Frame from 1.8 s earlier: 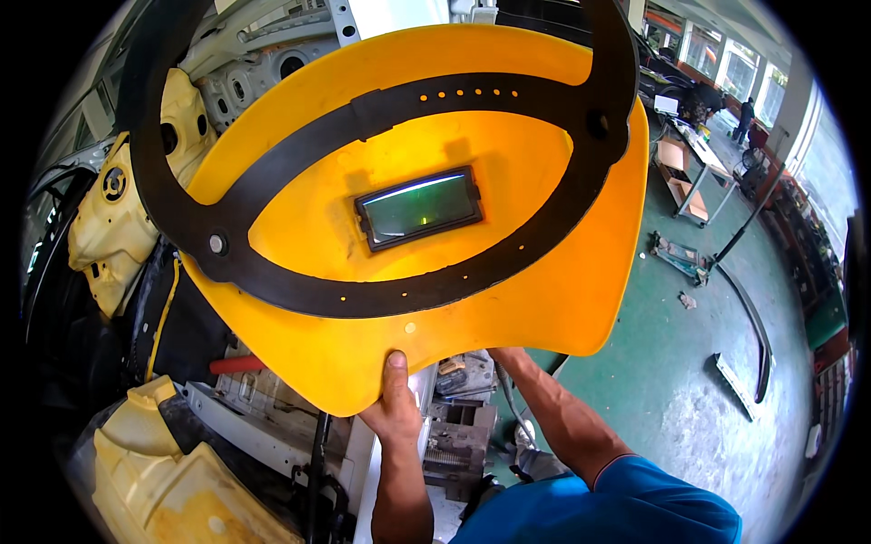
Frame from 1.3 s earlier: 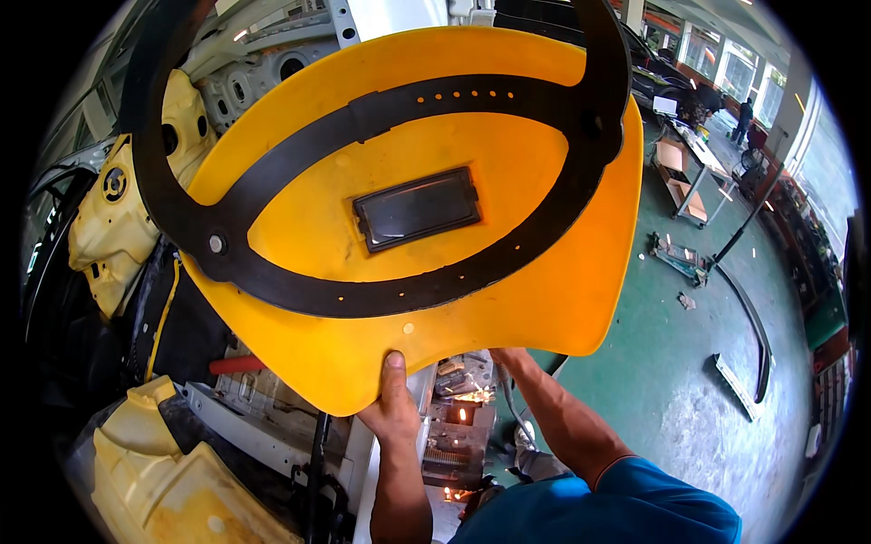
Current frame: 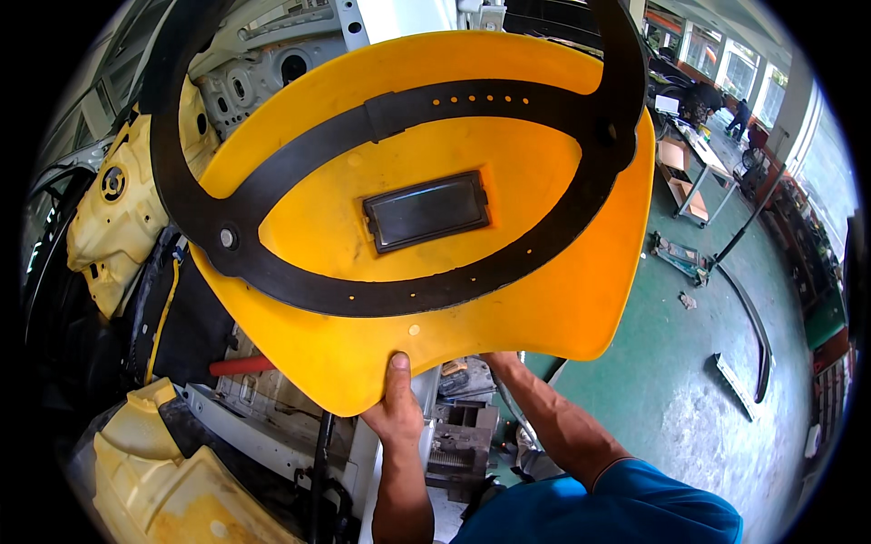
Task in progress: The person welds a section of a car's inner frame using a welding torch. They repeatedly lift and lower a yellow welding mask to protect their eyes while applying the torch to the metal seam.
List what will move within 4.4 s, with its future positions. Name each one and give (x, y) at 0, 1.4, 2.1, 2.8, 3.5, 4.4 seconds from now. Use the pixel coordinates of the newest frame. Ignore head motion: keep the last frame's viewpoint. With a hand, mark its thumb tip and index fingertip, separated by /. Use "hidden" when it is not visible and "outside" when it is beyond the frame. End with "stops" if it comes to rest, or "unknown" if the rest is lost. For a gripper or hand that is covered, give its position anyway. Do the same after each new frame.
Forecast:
yellow welding mask: (425, 220) (419, 219) (354, 230) (261, 294) (340, 267) (442, 237)
welding torch: hidden hidden hidden (468, 255) (474, 294) hidden
left hand: (398, 359)/(358, 333) (395, 356)/(350, 328) (352, 369)/(315, 344) (300, 389)/(278, 372) (349, 384)/(312, 363) (405, 366)/(366, 335)
right hand: (455, 325)/(469, 296) (461, 321)/(472, 295) (479, 318)/(493, 299) (478, 311)/(490, 298) (465, 315)/(480, 298) (448, 334)/(458, 310)

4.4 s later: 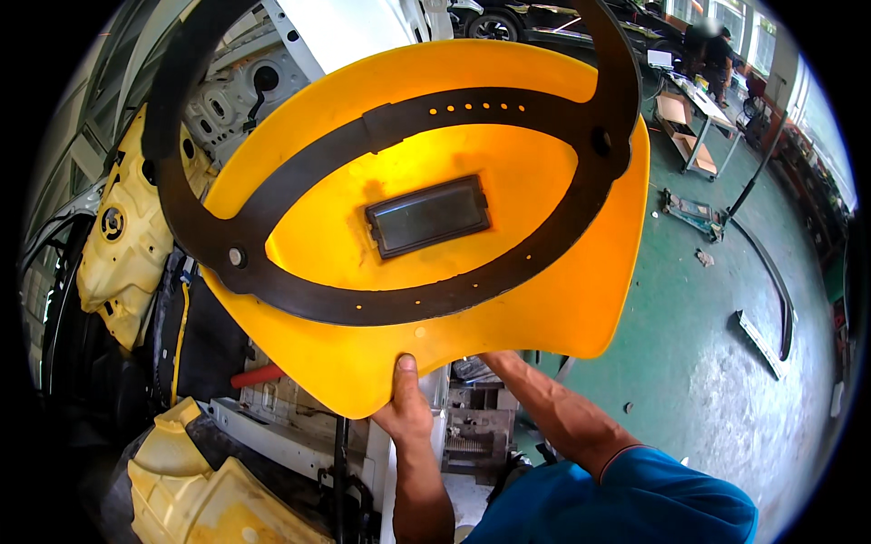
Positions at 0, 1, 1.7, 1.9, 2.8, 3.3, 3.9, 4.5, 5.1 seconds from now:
yellow welding mask: (426, 224) (362, 223) (239, 314) (282, 305) (298, 305) (399, 226) (412, 216) (247, 309) (384, 214)
welding torch: hidden hidden (470, 249) (475, 239) (478, 231) hidden hidden (486, 227) (492, 228)
left hand: (404, 361)/(362, 334) (360, 367)/(321, 341) (295, 407)/(296, 379) (317, 405)/(311, 379) (333, 395)/(313, 372) (386, 357)/(349, 332) (395, 347)/(355, 323) (303, 390)/(278, 372) (381, 340)/(338, 324)
right hand: (455, 319)/(464, 294) (465, 305)/(481, 282) (490, 310)/(502, 282) (491, 301)/(501, 277) (495, 288)/(505, 275) (498, 285)/(504, 268) (501, 281)/(513, 264) stops

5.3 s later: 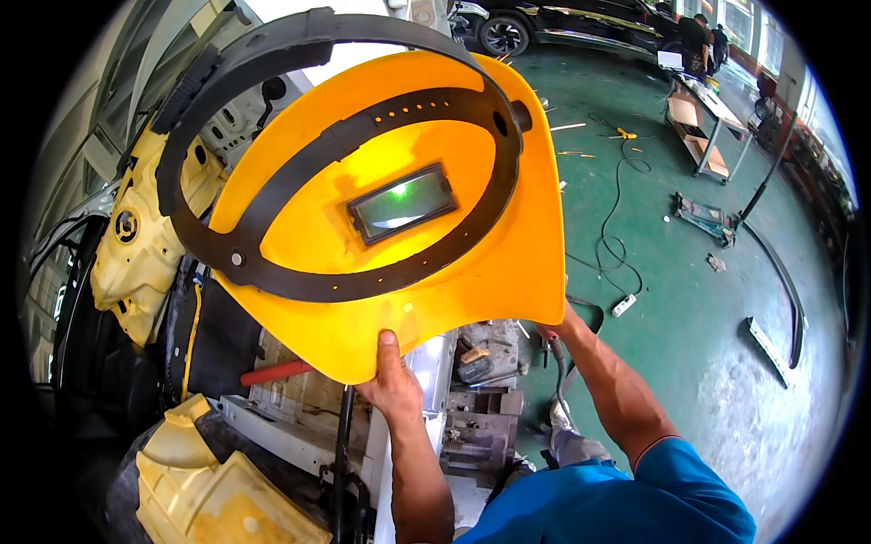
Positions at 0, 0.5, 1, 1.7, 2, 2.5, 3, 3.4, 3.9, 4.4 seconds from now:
yellow welding mask: (395, 215) (313, 260) (268, 347) (250, 366) (272, 350) (288, 306) (355, 261) (412, 217) (415, 218) (417, 222)
welding torch: (495, 237) (500, 237) (509, 246) (504, 275) (494, 245) (477, 235) (510, 278) hidden hidden hidden
left hand: (389, 336)/(347, 318) (338, 360)/(311, 349) (292, 407)/(279, 392) (308, 443)/(282, 428) (319, 432)/(292, 418) (326, 400)/(299, 383) (359, 375)/(328, 359) (394, 340)/(353, 322) (395, 348)/(353, 328) (392, 348)/(353, 329)
right hand: (505, 291)/(522, 266) (514, 292)/(520, 279) (530, 310)/(538, 293) (534, 328)/(539, 303) (517, 302)/(525, 286) (503, 293)/(512, 276) (498, 297)/(511, 274) (500, 305)/(505, 280) (506, 299)/(507, 276) (514, 295)/(511, 271)

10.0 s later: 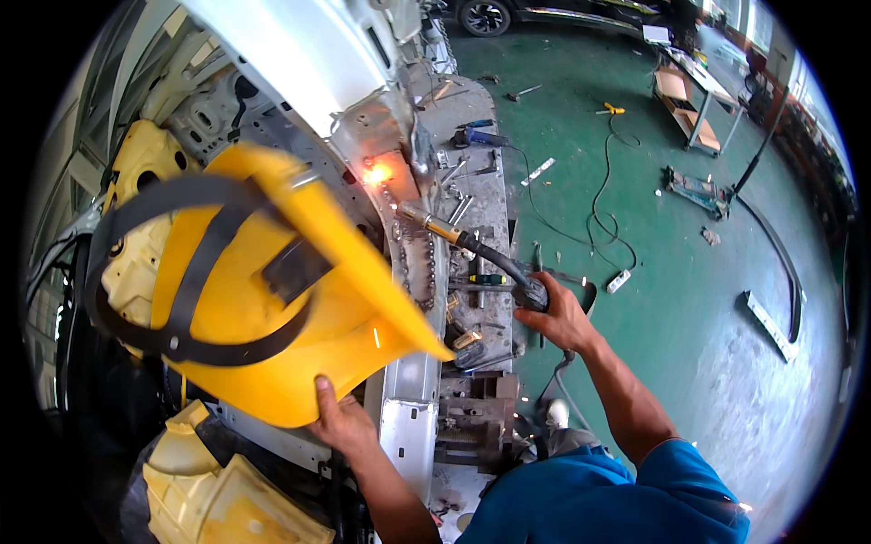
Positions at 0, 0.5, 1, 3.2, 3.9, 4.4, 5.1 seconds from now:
yellow welding mask: (283, 288) (248, 352) (278, 341) (382, 216) (387, 217) stops
welding torch: (490, 254) (484, 248) (468, 225) hidden hidden hidden hidden
left hand: (321, 381)/(297, 365) (312, 415)/(308, 393) (331, 406)/(315, 387) (381, 331)/(356, 313) (382, 331)/(360, 313) stops
right hand: (519, 314)/(529, 284) (510, 308)/(521, 287) (497, 284)/(508, 265) (490, 288)/(490, 272) (494, 287)/(491, 275) (494, 284)/(490, 274) (493, 285)/(489, 268)

